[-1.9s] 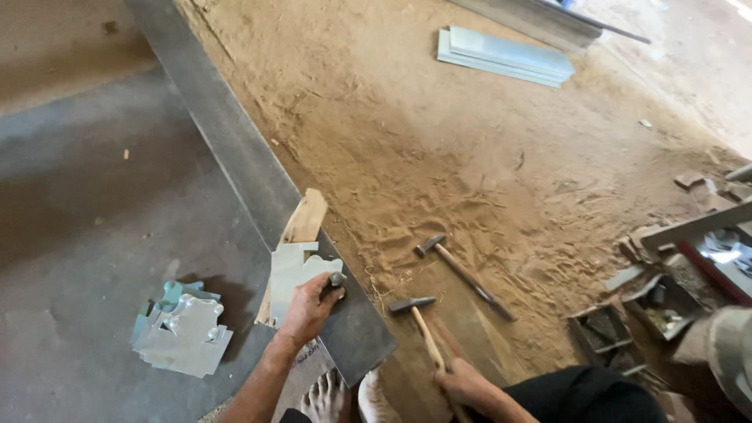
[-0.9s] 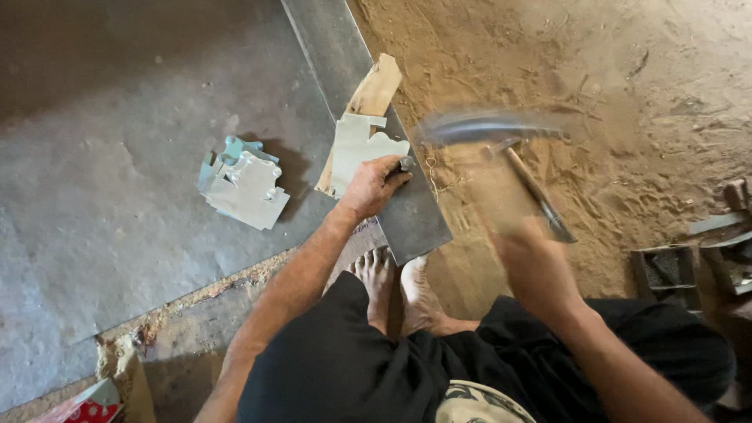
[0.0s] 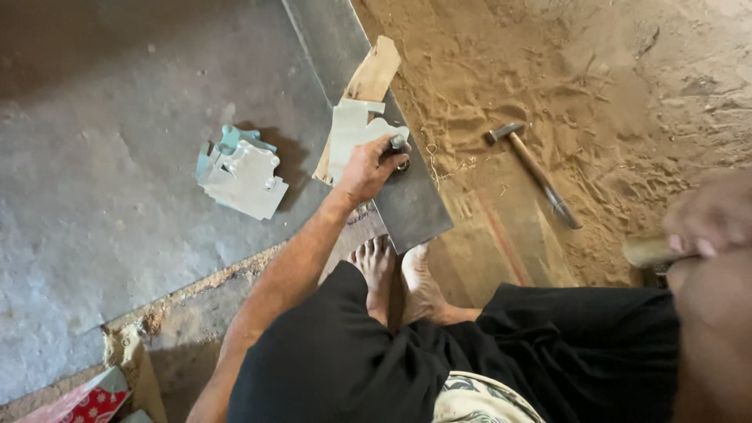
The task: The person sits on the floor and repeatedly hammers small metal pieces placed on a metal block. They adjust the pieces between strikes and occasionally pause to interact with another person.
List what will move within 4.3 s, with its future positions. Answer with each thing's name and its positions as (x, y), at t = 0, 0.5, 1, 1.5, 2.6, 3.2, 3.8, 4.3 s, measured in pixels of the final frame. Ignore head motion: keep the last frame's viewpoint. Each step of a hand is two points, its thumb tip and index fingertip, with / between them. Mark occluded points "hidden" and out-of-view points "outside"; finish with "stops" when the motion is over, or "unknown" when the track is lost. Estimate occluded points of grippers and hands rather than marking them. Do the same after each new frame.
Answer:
hammer with light wooden handle: (646, 250) (643, 248) hidden hidden (444, 196) (476, 156) stops
dark steel punch: (397, 146) (394, 149) (390, 146) (387, 146) (365, 139) (386, 213) (383, 224) (329, 192)
notched sheet metal plate: (358, 135) (358, 135) (358, 135) (358, 135) (358, 135) (358, 135) (369, 142) (377, 131)
left hand: (404, 156)/(402, 147) (402, 158)/(401, 150) (404, 154)/(402, 148) (403, 153)/(400, 146) (374, 136)/(388, 144) (412, 208)/(401, 227) (404, 220)/(404, 238) (354, 183)/(356, 186)
right hand: (661, 224)/(652, 204) (660, 198)/(646, 196) (638, 196)/(606, 217) (599, 196)/(589, 204) (475, 228)/(483, 227) (415, 149)/(414, 133) (402, 156)/(402, 160) (392, 188)/(390, 187)

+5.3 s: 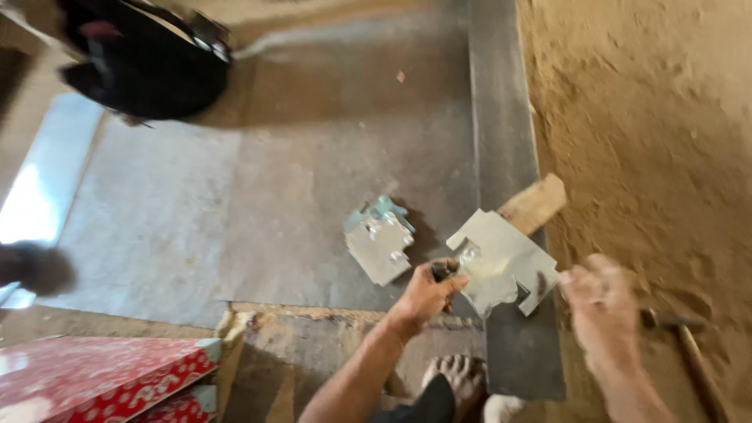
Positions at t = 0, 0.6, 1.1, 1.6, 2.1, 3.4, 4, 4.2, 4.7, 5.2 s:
dark steel punch: (443, 271) (416, 286) (439, 293) (447, 294) (443, 290) hidden (436, 258) (465, 252) (500, 268) hidden
notched sheet metal plate: (501, 261) (452, 292) (477, 280) (492, 275) (492, 275) (541, 258) (518, 268) (519, 268) (523, 264) (543, 312)
flat piece of wood: (529, 208) (529, 208) (529, 208) (529, 208) (529, 208) (501, 225) (523, 215) stops
left hand: (467, 279)/(466, 279) (443, 283)/(439, 283) (466, 291)/(461, 288) (464, 290)/(461, 287) (464, 298)/(453, 274) (464, 288)/(455, 231) (447, 243)/(450, 250) (471, 253)/(474, 244) (514, 282)/(518, 273) (552, 283)/(557, 268)
right hand: (569, 277)/(589, 261) (325, 185)/(261, 198) (523, 267)/(536, 235) unknown

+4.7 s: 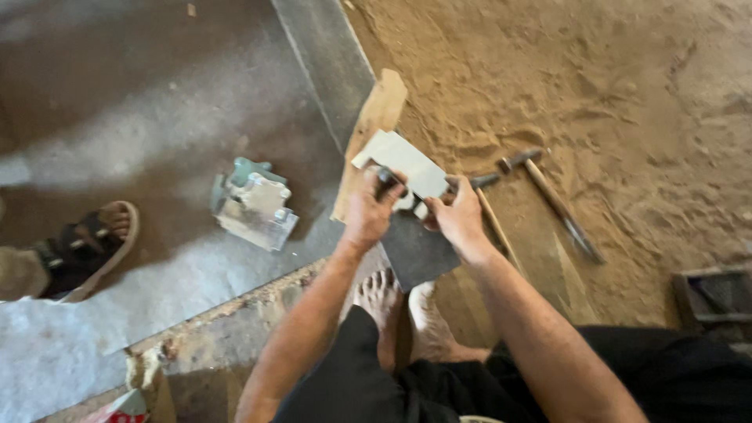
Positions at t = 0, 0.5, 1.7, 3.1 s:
dark steel punch: (384, 181) hidden (432, 167) hidden
notched sheet metal plate: (402, 168) (430, 203) (410, 168) (410, 168)
left hand: (401, 188)/(401, 178) (427, 174)/(426, 158) (445, 168)/(438, 163) outside
right hand: (430, 199)/(447, 179) (322, 170)/(312, 141) outside unknown

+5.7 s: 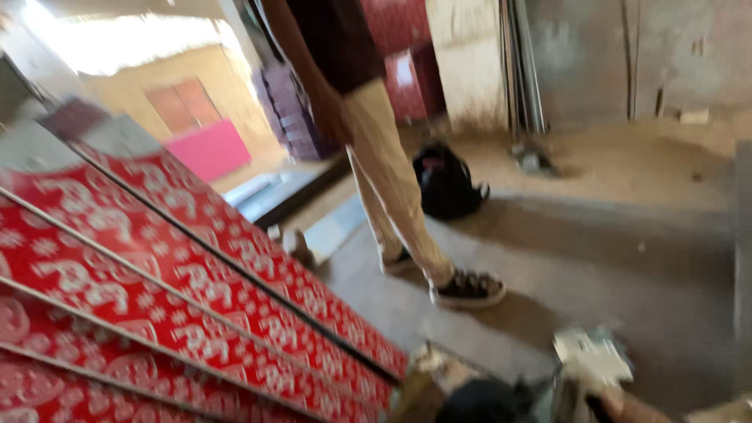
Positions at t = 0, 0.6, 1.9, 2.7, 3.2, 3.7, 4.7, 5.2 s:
black phone in strap holder: (517, 402) (605, 414) outside hidden hidden hidden hidden hidden
white cloth rag: hidden (472, 335) (545, 404) outside outside outside outside outside
right hand: (616, 343)/(596, 291) (673, 366)/(620, 336) (658, 405)/(647, 387) outside outside outside outside outside

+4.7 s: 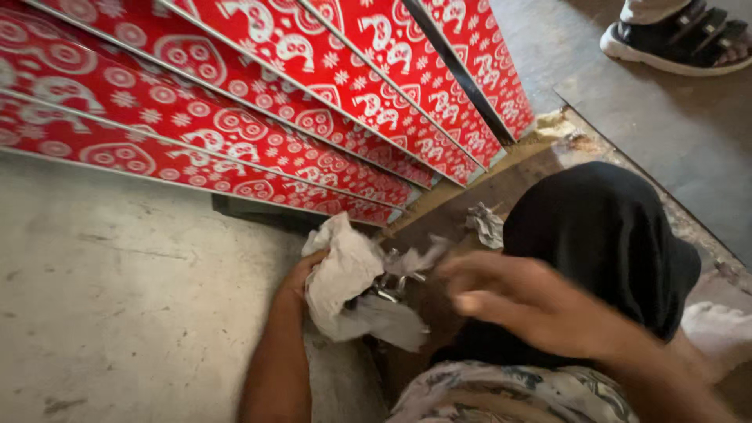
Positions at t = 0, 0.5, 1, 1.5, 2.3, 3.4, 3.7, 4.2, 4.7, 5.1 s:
white cloth rag: (350, 282) (362, 304) hidden hidden hidden hidden hidden hidden hidden hidden
left hand: (347, 261)/(355, 252) (368, 284)/(371, 264) (413, 181)/(413, 171) outside outside unknown
right hand: (472, 302)/(452, 272) (686, 315)/(682, 298) outside outside outside unknown

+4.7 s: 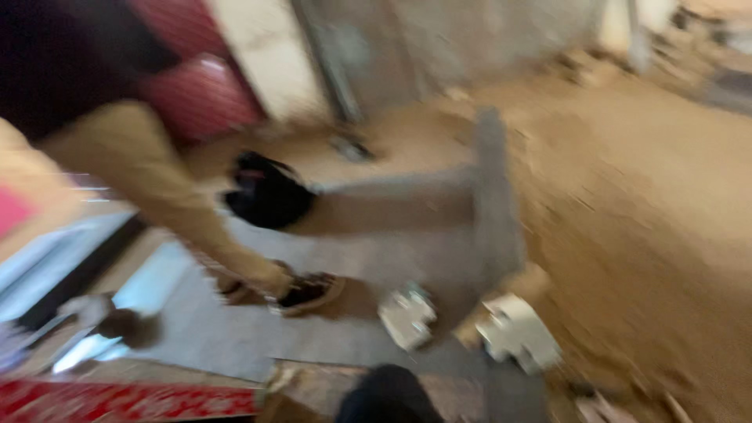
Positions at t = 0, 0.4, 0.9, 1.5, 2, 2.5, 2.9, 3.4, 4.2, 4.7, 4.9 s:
hammer with light wooden handle: (600, 410) (600, 410) outside (608, 405) (595, 383) (630, 416) (663, 384) (699, 348) (543, 392) (624, 348) (650, 378)
dark steel punch: hidden (424, 319) (519, 332) (521, 350) (533, 360) (533, 359) (528, 348) (525, 344) (518, 333) (530, 354) (529, 357)
left hand: (334, 405)/(335, 400) (428, 329)/(434, 319) (523, 339)/(526, 333) (529, 362)/(532, 354) (535, 369)/(539, 359) (535, 370)/(536, 362) (536, 359)/(538, 355) (534, 359)/(535, 354) (522, 330)/(532, 338) (535, 365)/(534, 359) (531, 369)/(535, 358)
right hand: (571, 387)/(563, 394) outside outside outside outside outside outside outside outside outside outside

